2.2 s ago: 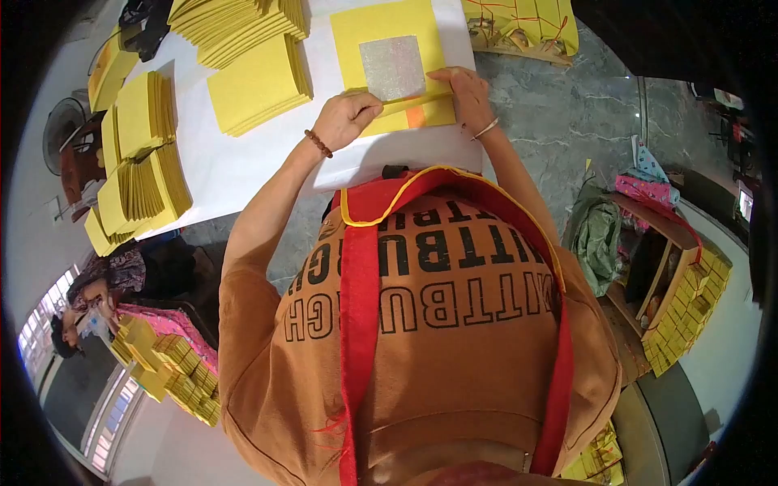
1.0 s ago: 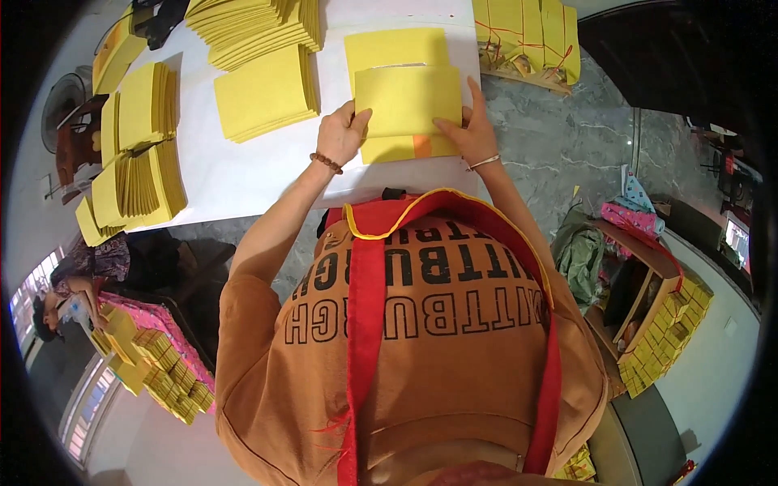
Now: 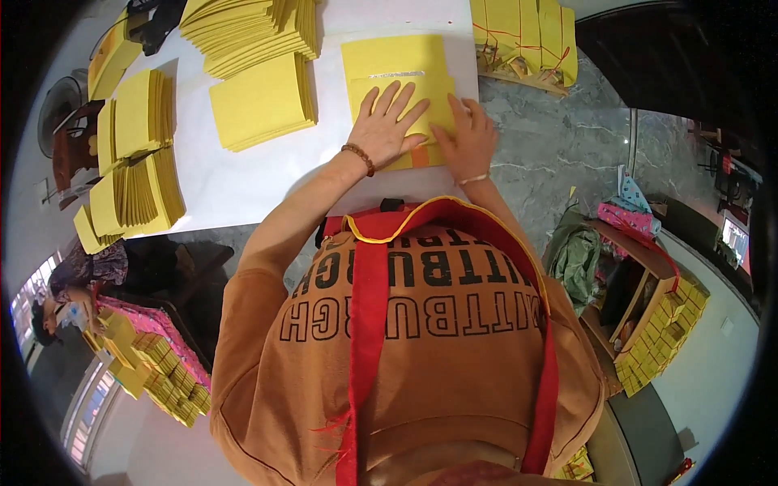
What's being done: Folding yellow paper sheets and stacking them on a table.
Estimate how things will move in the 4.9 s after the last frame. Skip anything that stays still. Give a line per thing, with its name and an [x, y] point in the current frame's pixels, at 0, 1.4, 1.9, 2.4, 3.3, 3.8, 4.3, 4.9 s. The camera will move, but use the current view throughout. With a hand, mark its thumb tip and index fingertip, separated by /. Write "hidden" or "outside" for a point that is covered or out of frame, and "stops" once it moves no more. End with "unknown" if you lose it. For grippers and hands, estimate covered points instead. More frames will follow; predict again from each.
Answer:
yellow paper sheet with silver foil: [401, 107] [259, 99] stops
yellow paper sheet with silver foil: [394, 55] [394, 55] [394, 55] [394, 55] [396, 90] [396, 89] [397, 88] [397, 115]
left hand: [421, 136]/[427, 102] [253, 118]/[263, 89] [296, 128]/[277, 93] [294, 116]/[274, 85] [391, 145]/[388, 144] [389, 144]/[389, 141] [373, 146]/[382, 127] [359, 154]/[369, 142]
right hand: [433, 128]/[446, 103] [462, 121]/[459, 105] [456, 125]/[453, 112] [444, 130]/[443, 115] [454, 117]/[445, 118] [455, 117]/[443, 116] [439, 132]/[443, 119] [443, 157]/[437, 144]

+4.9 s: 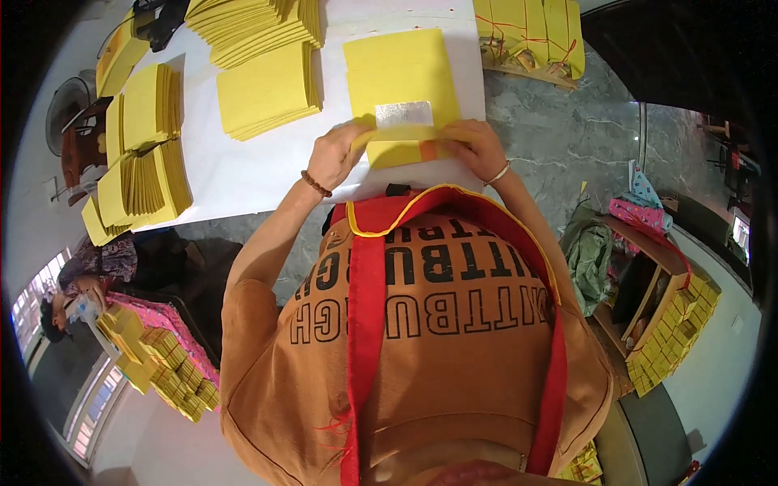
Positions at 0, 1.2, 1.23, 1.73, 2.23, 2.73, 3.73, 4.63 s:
yellow paper sheet with silver foil: [402, 103] [401, 97] [401, 98] [398, 96] [401, 99] [404, 94] [280, 87] [265, 84]
yellow paper sheet with silver foil: [395, 47] [395, 47] [395, 47] [395, 47] [395, 47] [395, 47] [395, 47] [402, 82]
left hand: [365, 141]/[374, 129] [365, 115]/[357, 91] [365, 119]/[360, 92] [415, 115]/[419, 82] [396, 143]/[400, 107] [400, 109]/[412, 86] [279, 119]/[278, 77] [397, 140]/[396, 128]
right hand: [449, 144]/[443, 131] [436, 105]/[444, 86] [436, 105]/[444, 86] [407, 145]/[406, 110] [404, 167]/[397, 128] [527, 94]/[498, 74] [494, 93]/[481, 84] [451, 111]/[441, 105]

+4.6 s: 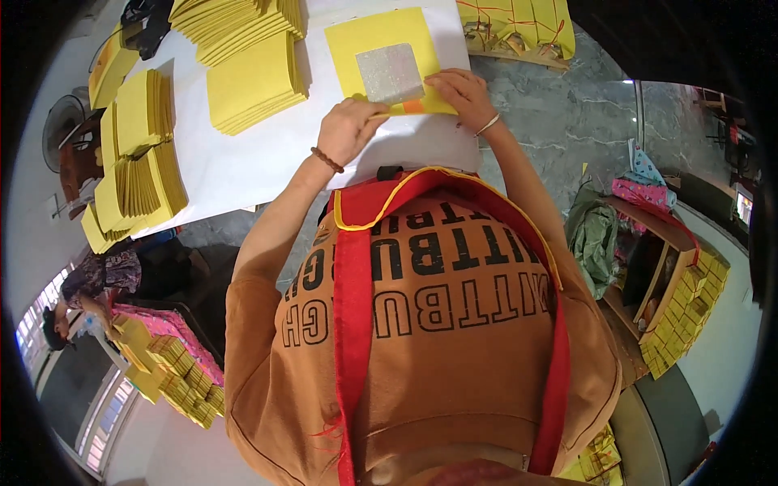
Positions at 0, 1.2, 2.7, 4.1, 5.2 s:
yellow paper sheet with silver foil: [387, 64] [403, 91] [399, 93] [393, 82] [271, 67]
left hand: [384, 122]/[383, 109] [364, 118]/[362, 114] [415, 114]/[408, 77] [382, 104]/[386, 78] [243, 94]/[229, 97]
right hand: [439, 90]/[428, 84] [436, 122]/[434, 115] [429, 103]/[438, 87] [473, 45]/[450, 35] [295, 67]/[297, 38]

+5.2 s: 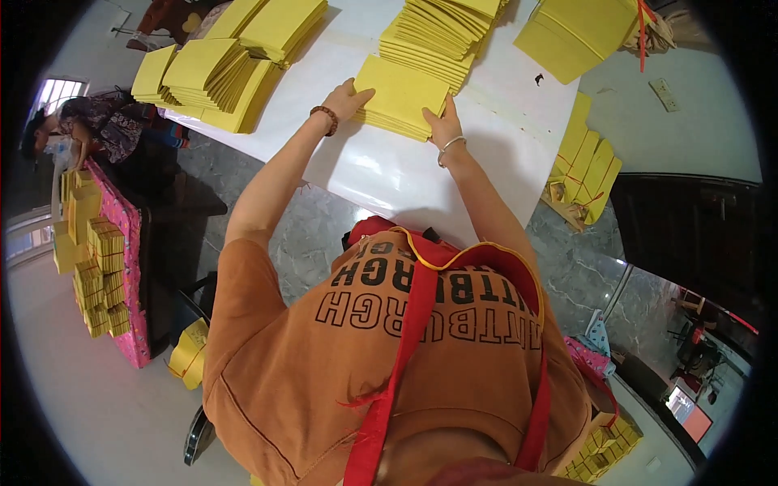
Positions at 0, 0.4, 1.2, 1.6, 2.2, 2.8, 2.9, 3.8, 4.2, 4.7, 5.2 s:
stack of folded yellow papers: [400, 98] [402, 101] [405, 127] [410, 118] [411, 113] [408, 113] [409, 113] [402, 97] stops
left hand: [374, 92]/[354, 81] [382, 89]/[379, 99] [377, 152]/[372, 89] [372, 80]/[374, 89] [363, 92]/[375, 83] [366, 96]/[374, 80] [364, 95]/[374, 82] [368, 96]/[356, 78] [368, 98]/[355, 79] [347, 76]/[331, 61] outside
right hand: [424, 107]/[440, 87] [433, 110]/[447, 94] [422, 164]/[454, 103] [441, 115]/[432, 117] [445, 114]/[424, 115] unknown

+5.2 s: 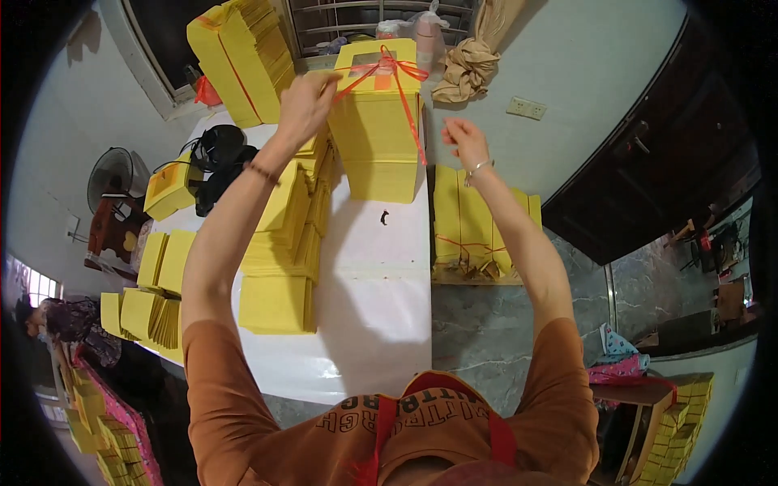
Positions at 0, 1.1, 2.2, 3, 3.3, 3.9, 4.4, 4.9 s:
red ribbon: [385, 63] [396, 54] [399, 58] [383, 45] [436, 67] [433, 148] [424, 182] [426, 209]
left hand: [333, 86]/[339, 78] [394, 34]/[392, 41] [360, 37]/[360, 31] outside [338, 35]/[338, 31] [369, 92]/[367, 65] [375, 103]/[378, 70] [338, 57]/[352, 70]
right hand: [447, 122]/[443, 122] [406, 60]/[400, 56] [405, 67]/[402, 64] [420, 43]/[413, 51] [477, 74]/[466, 76] [429, 201]/[428, 207] [401, 215]/[412, 218] [429, 67]/[414, 73]

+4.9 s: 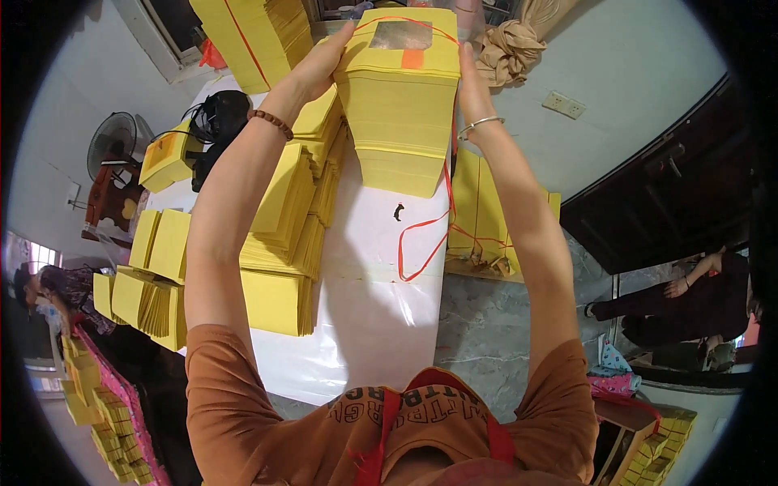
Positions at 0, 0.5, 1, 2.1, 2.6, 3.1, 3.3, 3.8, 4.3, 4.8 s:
left hand: [352, 22]/[369, 38] [357, 34]/[346, 26] [376, 73]/[375, 38] [375, 76]/[374, 53] [371, 69]/[374, 48] [370, 45]/[371, 42] [371, 50]/[371, 48] [372, 81]/[373, 45] [374, 74]/[372, 49] [375, 68]/[376, 45]
right hand: [468, 46]/[446, 49] [453, 56]/[458, 42] [436, 78]/[436, 60] [446, 59]/[444, 58] [446, 50]/[441, 56] [425, 78]/[444, 42] [427, 73]/[448, 46] [425, 67]/[447, 49] [428, 64]/[441, 52] [428, 72]/[445, 48]

